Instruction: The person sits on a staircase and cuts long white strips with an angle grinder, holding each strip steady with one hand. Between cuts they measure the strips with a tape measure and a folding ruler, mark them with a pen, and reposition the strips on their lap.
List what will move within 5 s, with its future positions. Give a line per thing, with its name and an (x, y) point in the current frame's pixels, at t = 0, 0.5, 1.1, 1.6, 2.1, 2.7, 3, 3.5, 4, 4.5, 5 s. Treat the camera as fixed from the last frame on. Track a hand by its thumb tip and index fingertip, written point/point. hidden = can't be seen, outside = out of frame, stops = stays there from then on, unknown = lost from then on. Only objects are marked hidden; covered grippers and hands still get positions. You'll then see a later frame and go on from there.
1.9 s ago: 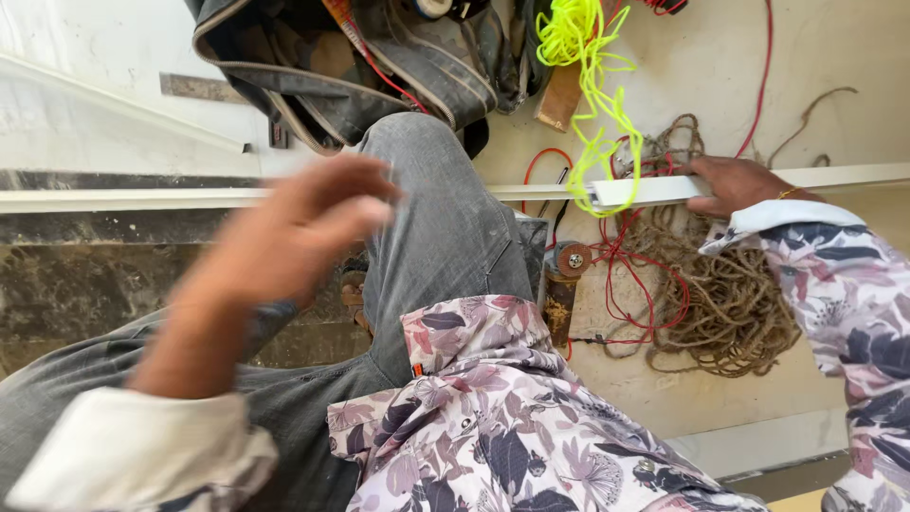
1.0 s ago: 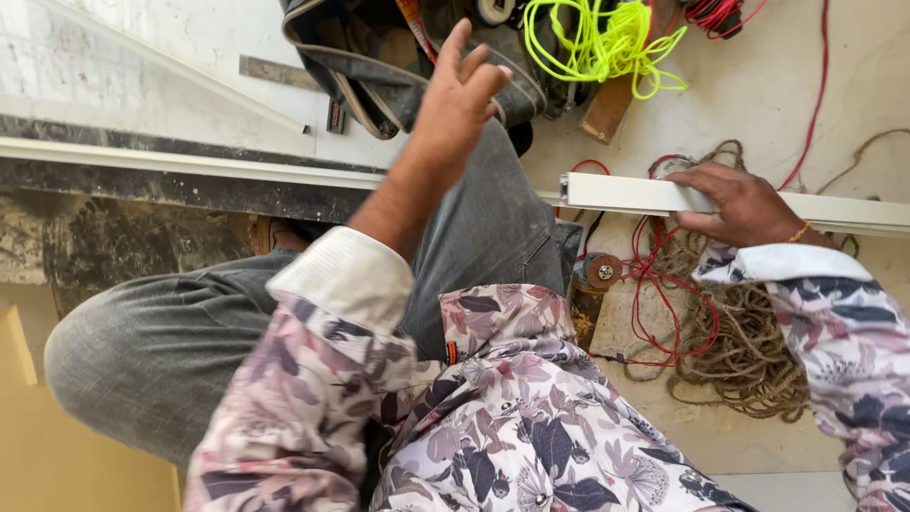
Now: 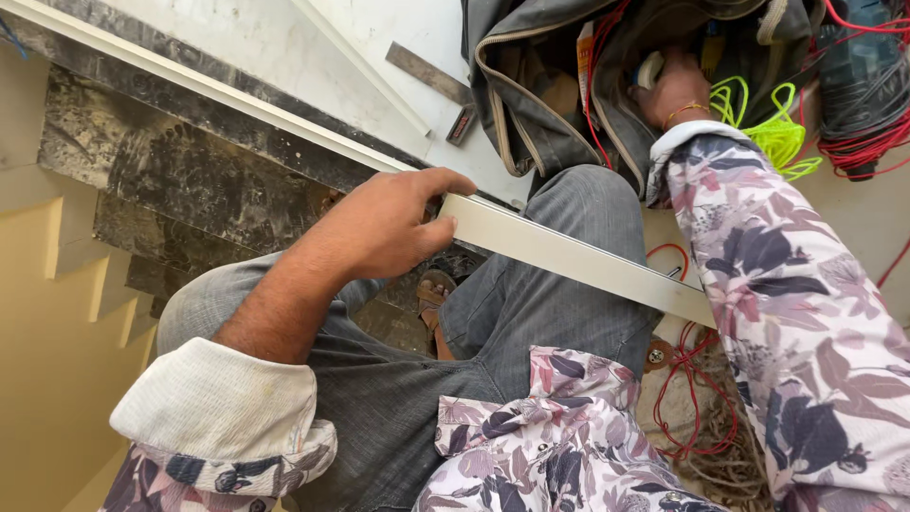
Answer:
long wide white strip: (626, 282) (700, 335) (745, 360) (757, 366) (743, 361) (738, 357) (734, 355) (709, 343) (558, 297) (566, 284) (587, 297)
blue and white tape measure: (651, 70) (786, 240) (596, 282) (654, 307) (701, 320) (682, 330) (684, 331) (712, 339) (721, 344) (711, 344) (718, 353)
left hand: (451, 221)/(464, 184) (505, 270)/(520, 249) (530, 279)/(551, 246) (535, 283)/(532, 260) (535, 284)/(567, 234) (535, 281)/(556, 249) (534, 282)/(555, 251) (501, 262)/(517, 235) (121, 155)/(139, 101) (553, 327)/(581, 301) (638, 379)/(673, 321)
right hand: (608, 79)/(652, 11) (814, 239)/(757, 206) (602, 307)/(619, 245) (640, 323)/(642, 273) (679, 303)/(681, 296) (661, 311)/(664, 301) (664, 313)/(669, 304) (685, 316)/(701, 294) (694, 326)/(710, 318) (684, 326)/(699, 321) (706, 329)/(701, 316)

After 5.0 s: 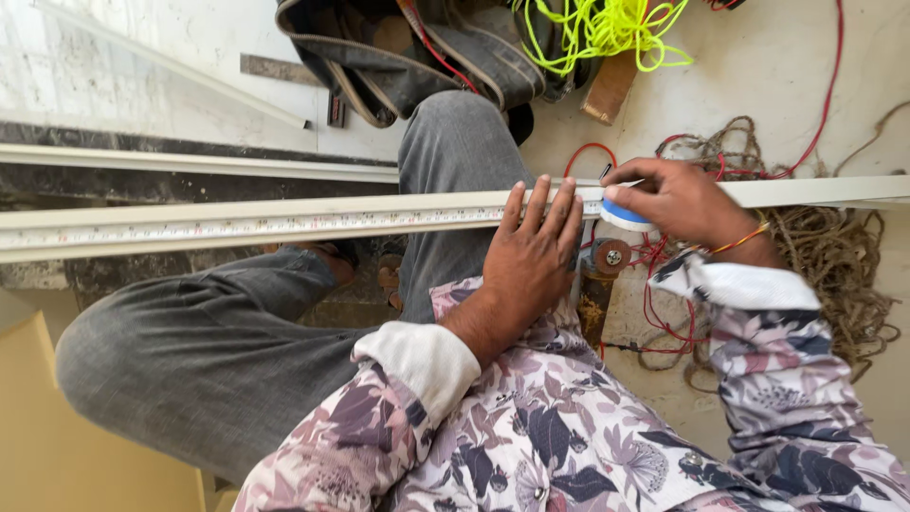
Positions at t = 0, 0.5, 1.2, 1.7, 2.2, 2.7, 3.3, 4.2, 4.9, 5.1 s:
long wide white strip: (491, 209) (498, 201) (409, 201) stops
blue and white tape measure: (627, 212) (620, 163) (620, 163) (620, 163) (620, 163) (620, 163) (620, 163) (620, 163) (627, 172) (602, 147)
black and silver pencil: hidden hidden hidden (635, 268) (597, 103) (529, 153) (526, 159) (520, 157) (696, 171) (676, 146)
left hand: (569, 269)/(574, 198) (570, 245)/(581, 188) (580, 239)/(585, 184) (587, 240)/(586, 186) (591, 247)/(587, 215) (588, 249)/(589, 224) (595, 249)/(598, 211) (590, 246)/(592, 208) (584, 238)/(580, 187) (514, 167)/(510, 152)
right hand: (611, 193)/(609, 185) (597, 266)/(588, 260) (561, 219)/(578, 214) (615, 267)/(634, 272) (576, 169)/(566, 188) (453, 186)/(449, 179) (451, 191)/(446, 180) (449, 192)/(442, 182) (627, 191)/(625, 150) (608, 151)/(609, 118)

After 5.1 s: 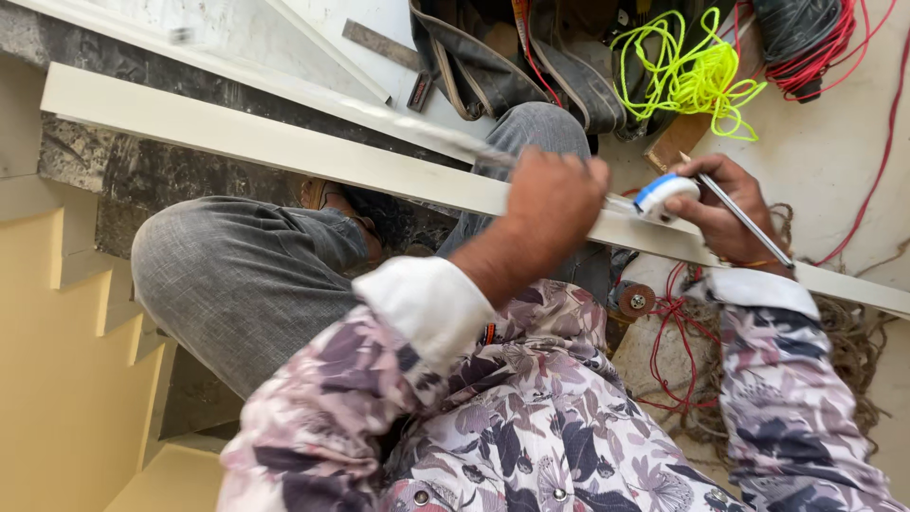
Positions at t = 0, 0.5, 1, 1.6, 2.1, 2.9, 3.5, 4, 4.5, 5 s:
long wide white strip: (491, 198) (461, 188) (447, 162) (463, 153) (495, 160) (513, 201) stops
blue and white tape measure: (665, 198) (620, 103) (575, 37) stops
black and silver pencil: (739, 213) (671, 109) (617, 217) (601, 211) (589, 214) (562, 255) (626, 278) (608, 266) (591, 256) (581, 245)
metal try square: (397, 54) (397, 54) (387, 41) (430, 102) (505, 293) (524, 180) (511, 174) stops
left hand: (585, 194)/(584, 179) (447, 299)/(437, 294) (414, 87)/(406, 76) (447, 145)/(440, 126) (417, 370)/(425, 327) (454, 241)/(499, 211) (473, 253)/(507, 202) stops
right hand: (673, 202)/(681, 173) (614, 66)/(630, 58) (550, 213)/(561, 171) (547, 204)/(564, 161) (544, 202)/(559, 160) (511, 250)/(535, 197) (599, 236)/(581, 205) (579, 232)/(583, 220) (566, 226)/(572, 213) (555, 225)/(557, 211)

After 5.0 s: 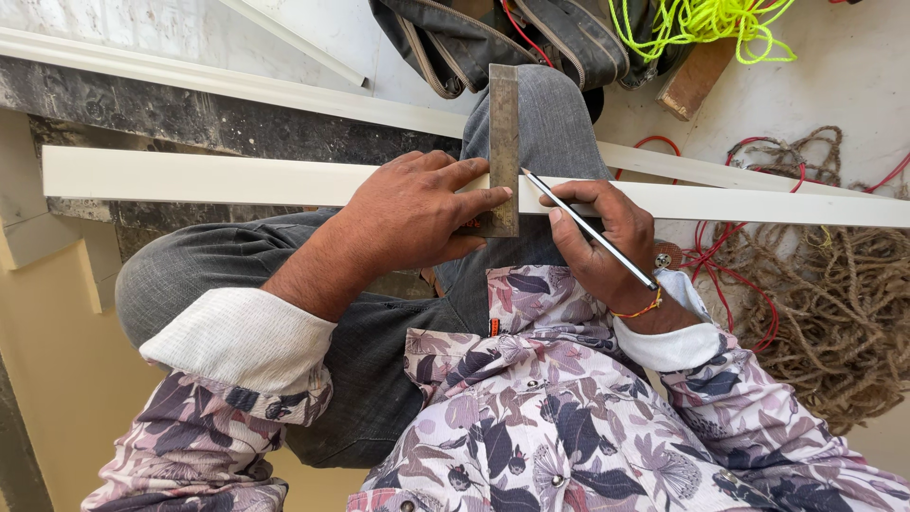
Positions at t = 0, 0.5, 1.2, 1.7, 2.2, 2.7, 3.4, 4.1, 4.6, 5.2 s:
long wide white strip: (505, 193) (508, 193) (503, 192) (499, 189) (501, 189) (505, 183) (505, 187) (506, 188) (507, 190) (500, 211)
black and silver pencil: (589, 229) (587, 231) (626, 254) (584, 193) (577, 185) (571, 191) (623, 223) (634, 264) (584, 178) (585, 197)
metal try square: (503, 169) (504, 169) (505, 169) (495, 172) (501, 162) (513, 148) (521, 148) (520, 149) (504, 165) (514, 197)
left hand: (479, 249)/(506, 191) (481, 247)/(508, 189) (480, 247)/(505, 188) (477, 237)/(489, 207) (484, 236)/(495, 206) (488, 229)/(509, 191) (494, 229)/(519, 189) (496, 227)/(517, 189) (491, 237)/(496, 194) (485, 264)/(499, 239)
right hand: (557, 210)/(558, 194) (556, 215)/(556, 195) (576, 257)/(564, 242) (540, 220)/(544, 174) (540, 226)/(542, 172) (539, 206)/(542, 177) (608, 216)/(613, 193) (601, 249)/(589, 237) (560, 220)/(560, 186) (548, 248)/(557, 205)

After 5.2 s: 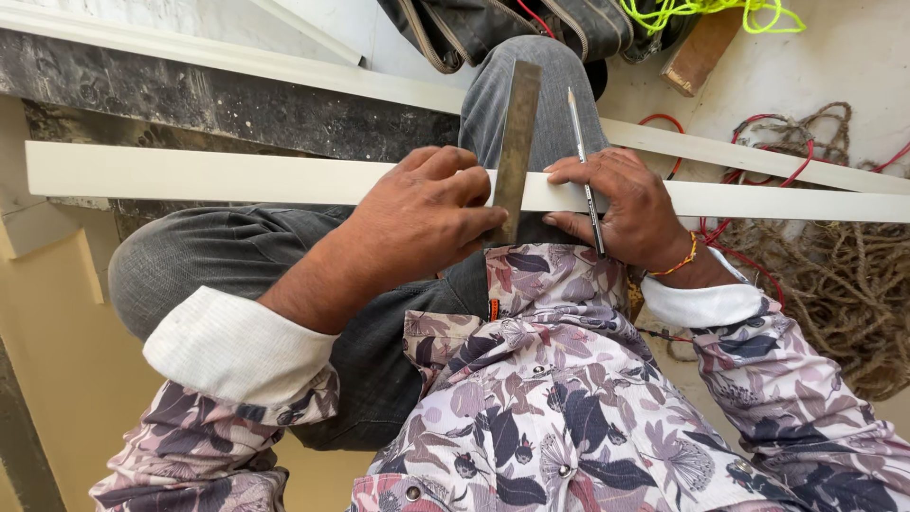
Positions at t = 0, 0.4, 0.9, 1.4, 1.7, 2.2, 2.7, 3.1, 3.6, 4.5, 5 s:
long wide white strip: (498, 189) (490, 190) (491, 190) (494, 189) (491, 187) (498, 183) (601, 52) (624, 24) (616, 36) stops
black and silver pencil: (586, 171) (584, 175) (583, 176) (592, 212) (631, 225) (653, 164) (694, 38) (680, 8) (755, 139) hidden hidden
metal try square: (512, 171) (506, 162) (507, 162) (506, 162) (506, 161) (503, 158) (452, 184) (379, 77) (405, 53) stops
left hand: (483, 241)/(498, 215) (480, 246)/(507, 199) (483, 244)/(507, 199) (485, 244)/(507, 198) (481, 246)/(505, 199) (475, 238)/(482, 181) (393, 263)/(394, 216) (359, 128)/(361, 116) (398, 80)/(406, 50) (432, 132)/(424, 88) (438, 139)/(433, 120)
right hand: (548, 225)/(557, 180) (548, 224)/(557, 182) (546, 223)/(557, 181) (585, 214)/(580, 197) (604, 218)/(601, 203) (616, 207)/(626, 167) (635, 85)/(666, 40) (621, 41)/outside (755, 107)/(729, 124) (654, 167)/(657, 154) (626, 257)/(642, 249)

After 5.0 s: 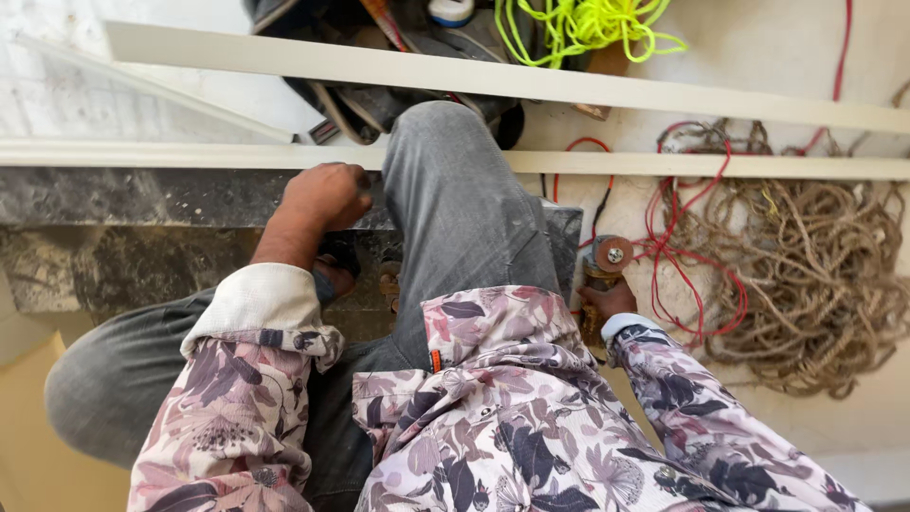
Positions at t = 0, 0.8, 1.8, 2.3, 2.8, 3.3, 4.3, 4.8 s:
long wide white strip: (519, 81) (519, 81) (525, 83) (573, 138) (588, 154) stops
worn yellow angle grinder: (600, 292) (677, 256) (680, 228) (680, 254) (645, 272) (638, 257) stops
left hand: (367, 200)/(361, 182) (628, 344)/(636, 278) (410, 75)/(430, 39) (474, 157)/(479, 113) (542, 177)/(524, 142) (544, 170)/(524, 139) stops
right hand: (573, 279)/(589, 268) (748, 234)/(630, 174) (707, 211)/(666, 189) (676, 235)/(666, 208) (628, 257)/(625, 239) (616, 246)/(616, 232) stops

